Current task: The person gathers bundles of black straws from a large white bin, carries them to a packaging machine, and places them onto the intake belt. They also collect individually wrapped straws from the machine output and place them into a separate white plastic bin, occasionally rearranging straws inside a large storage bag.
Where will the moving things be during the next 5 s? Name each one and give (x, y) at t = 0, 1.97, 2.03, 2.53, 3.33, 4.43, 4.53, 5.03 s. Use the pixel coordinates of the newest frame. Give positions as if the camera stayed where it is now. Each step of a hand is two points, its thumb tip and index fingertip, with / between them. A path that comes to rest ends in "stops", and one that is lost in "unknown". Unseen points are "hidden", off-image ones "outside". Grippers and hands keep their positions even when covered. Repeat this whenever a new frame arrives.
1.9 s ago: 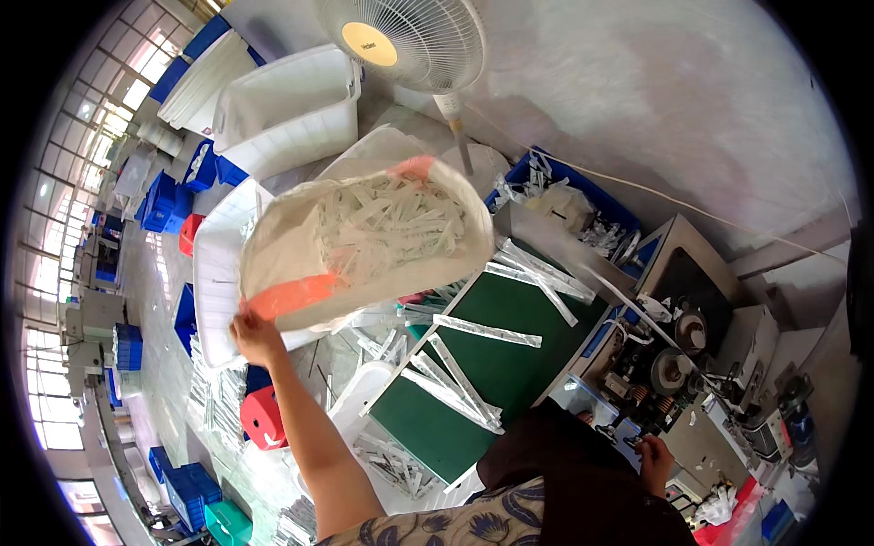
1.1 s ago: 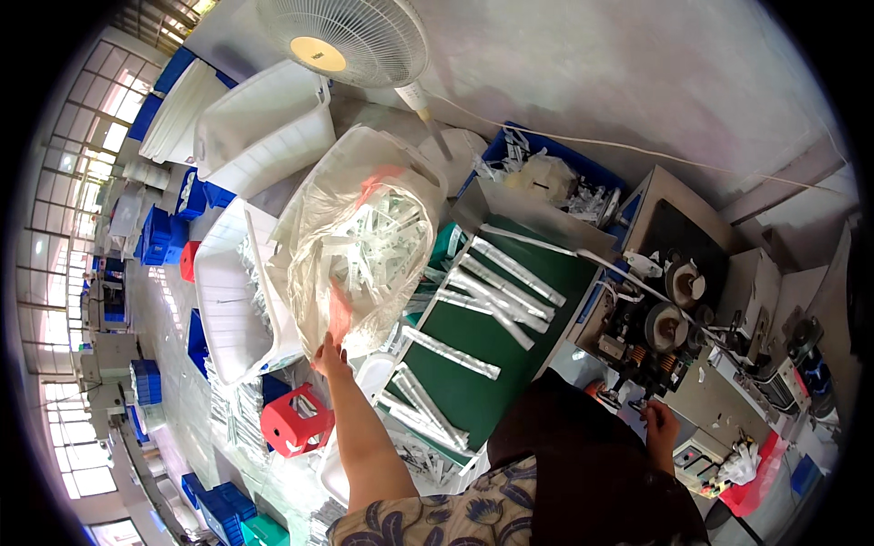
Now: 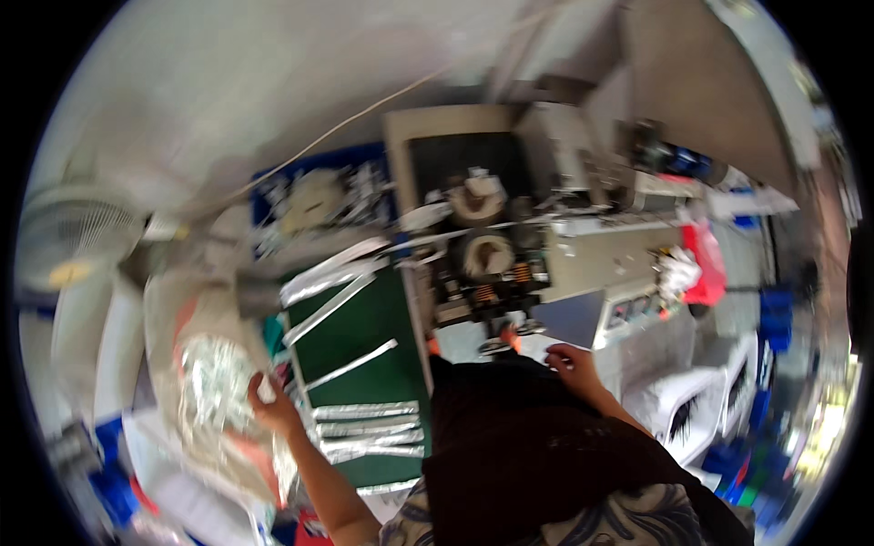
left hand: (270, 378)/(258, 376) (643, 345)/(641, 340) (643, 346)/(641, 339) (534, 429)/(530, 426) (486, 496)/(488, 491) (507, 485)/(504, 483) (505, 484)/(501, 482) (499, 483)/(493, 482)

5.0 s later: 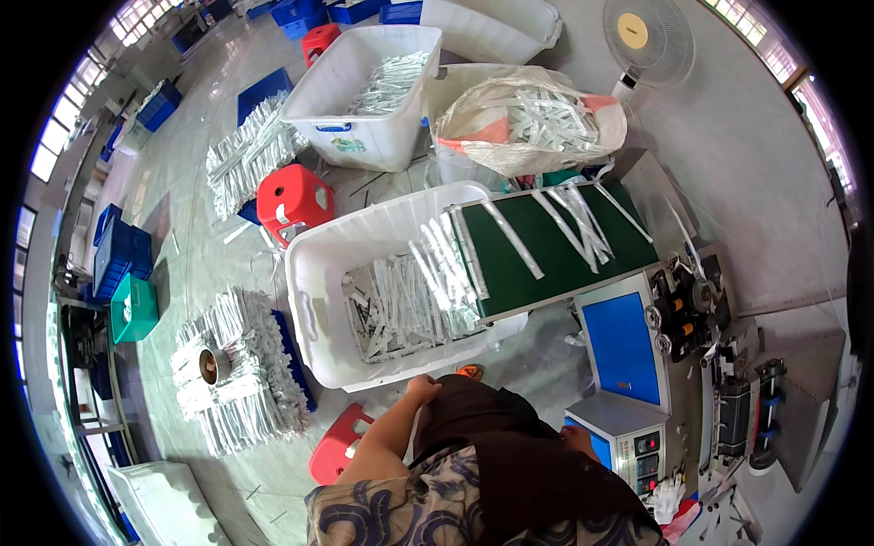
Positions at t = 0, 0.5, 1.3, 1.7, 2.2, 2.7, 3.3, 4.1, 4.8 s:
white plastic bin of wrapped straws: (396, 293) (396, 293) (396, 293) (396, 293) (396, 293) (396, 293) (406, 290) (414, 286) (411, 284)
left hand: (440, 387)/(432, 383) (452, 383)/(445, 379) (458, 390)/(450, 381) (466, 415)/(459, 407) (497, 442)/(493, 433) (422, 408)/(417, 407) (392, 377)/(394, 378) (417, 365)/(414, 365) (419, 370)/(417, 371)
right hand: (562, 431)/(561, 428) (560, 434)/(558, 432) (537, 470)/(537, 469) (532, 501)/(535, 495) (519, 513)/(517, 508) (534, 462)/(535, 457) (506, 337)/(513, 339) (531, 338)/(528, 340) (532, 335)/(529, 337)

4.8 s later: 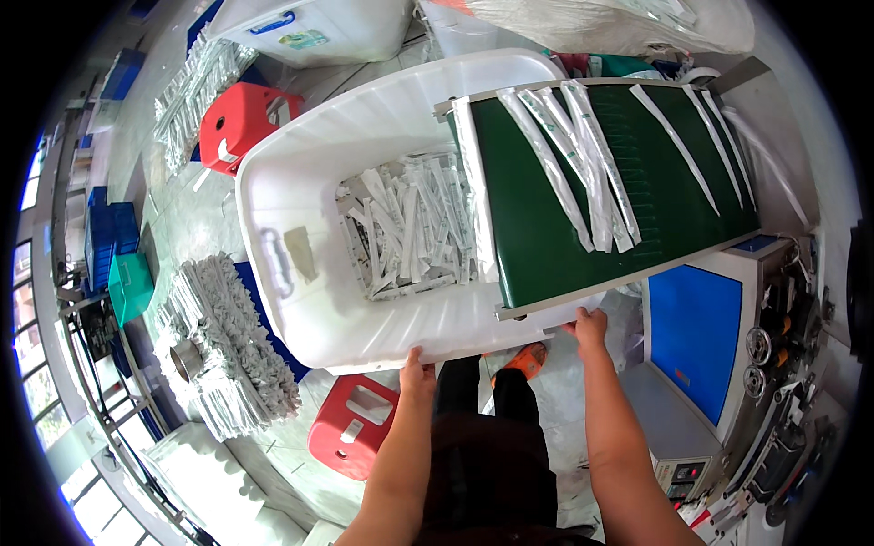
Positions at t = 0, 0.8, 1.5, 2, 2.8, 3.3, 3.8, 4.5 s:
left hand: (418, 347)/(417, 346) (506, 398)/(499, 391) (532, 468)/(533, 453) (534, 488)/(536, 478) (533, 507)/(535, 497) (531, 487)/(530, 472) (535, 400)/(540, 368) (589, 194)/(547, 128)
right hand: (580, 305)/(575, 305) (569, 476)/(566, 476) (538, 495)/(541, 491) (508, 518)/(511, 513) (499, 522)/(500, 517) (505, 520)/(506, 515) (517, 516)/(520, 511) (558, 498)/(556, 494)

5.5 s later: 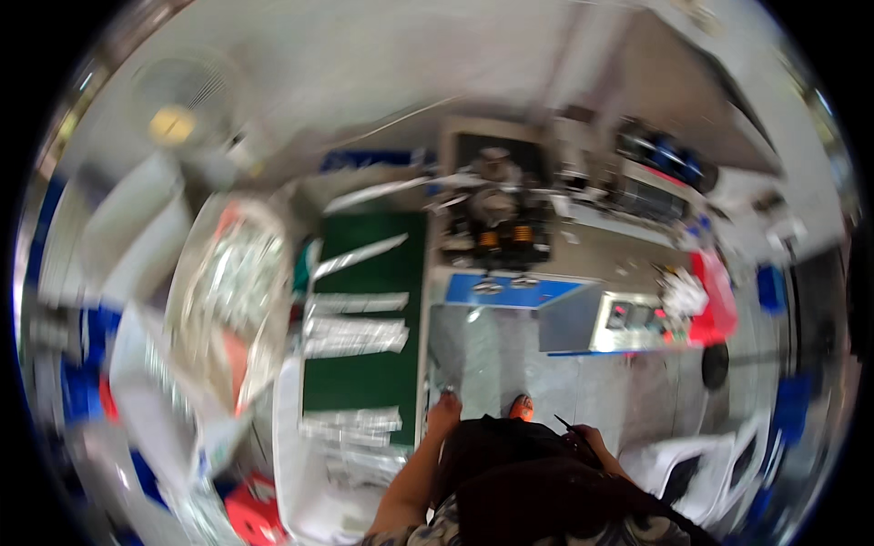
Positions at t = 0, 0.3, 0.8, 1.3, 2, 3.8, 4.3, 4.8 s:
bundle of black straws: hidden hidden hidden hidden hidden (636, 477) (640, 476) (663, 481)
left hand: (459, 403)/(453, 405) (491, 441)/(484, 434) (520, 421)/(514, 416) (599, 418)/(598, 407) (661, 481)/(661, 463) (639, 470)/(642, 453) (642, 474)/(641, 468) (665, 484)/(660, 481)
right hand: (569, 434)/(570, 428) (566, 461)/(568, 455) (574, 481)/(571, 480) (598, 510)/(595, 507) (664, 511)/(650, 518) (642, 485)/(624, 489) (646, 482)/(632, 483) (668, 486)/(660, 487)

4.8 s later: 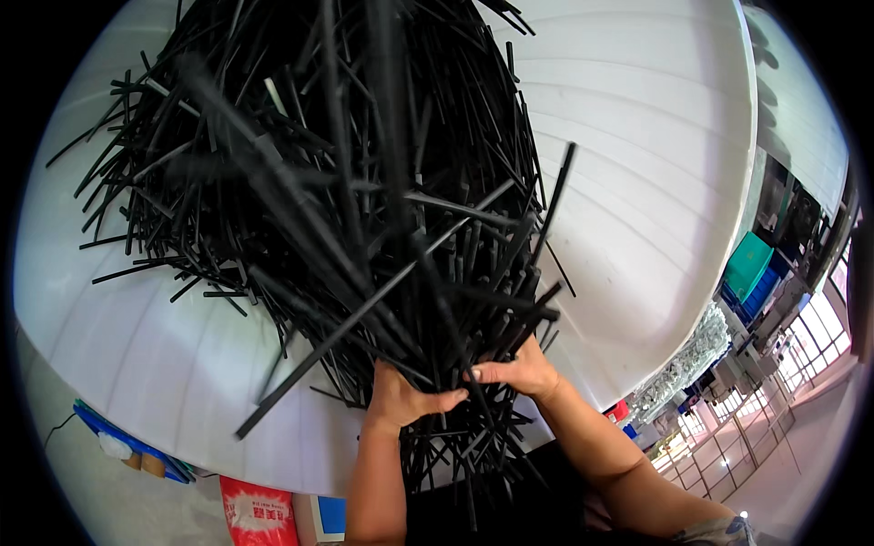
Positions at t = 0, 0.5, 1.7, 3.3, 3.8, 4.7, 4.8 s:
bundle of black straws: (437, 321) (431, 261) (446, 289) (429, 378) (588, 311) outside outside
left hand: (459, 383)/(442, 330) (446, 298)/(431, 255) (452, 362)/(437, 292) (430, 429)/(426, 369) (593, 332)/(581, 286) outside outside
right hand: (466, 369)/(463, 308) (445, 265)/(451, 226) (450, 347)/(455, 286) (404, 428)/(407, 386) (569, 343)/(567, 305) outside outside

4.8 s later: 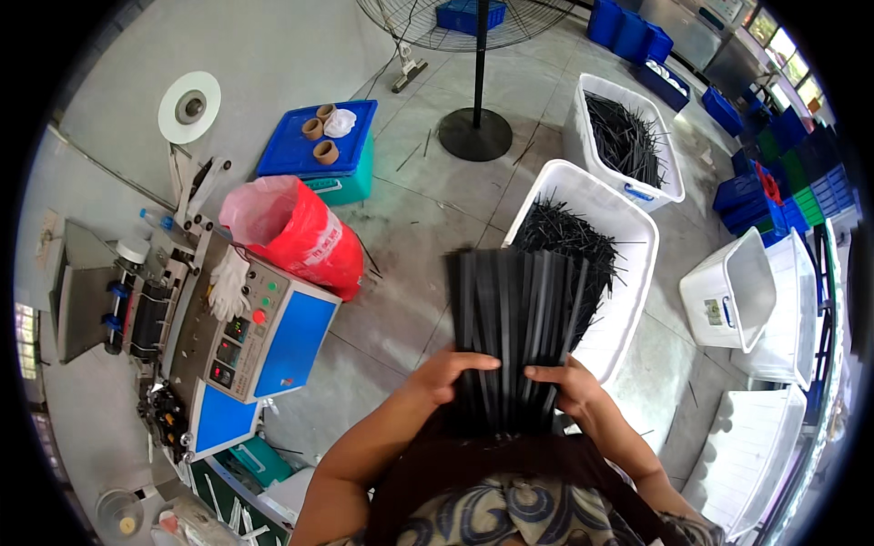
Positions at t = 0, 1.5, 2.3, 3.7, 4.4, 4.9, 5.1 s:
bundle of black straws: (512, 341) (154, 371) (60, 287) (67, 252) (64, 269) (62, 282) (64, 273)
left hand: (494, 364)/(509, 349) (160, 368)/(163, 352) (76, 273)/(71, 270) (57, 349)/(60, 337) (50, 352)/(48, 347) (45, 346)/(45, 347) (47, 341)/(48, 340)
right hand: (530, 374)/(525, 351) (145, 388)/(151, 358) (55, 295)/(58, 283) (65, 264)/(59, 248) unknown

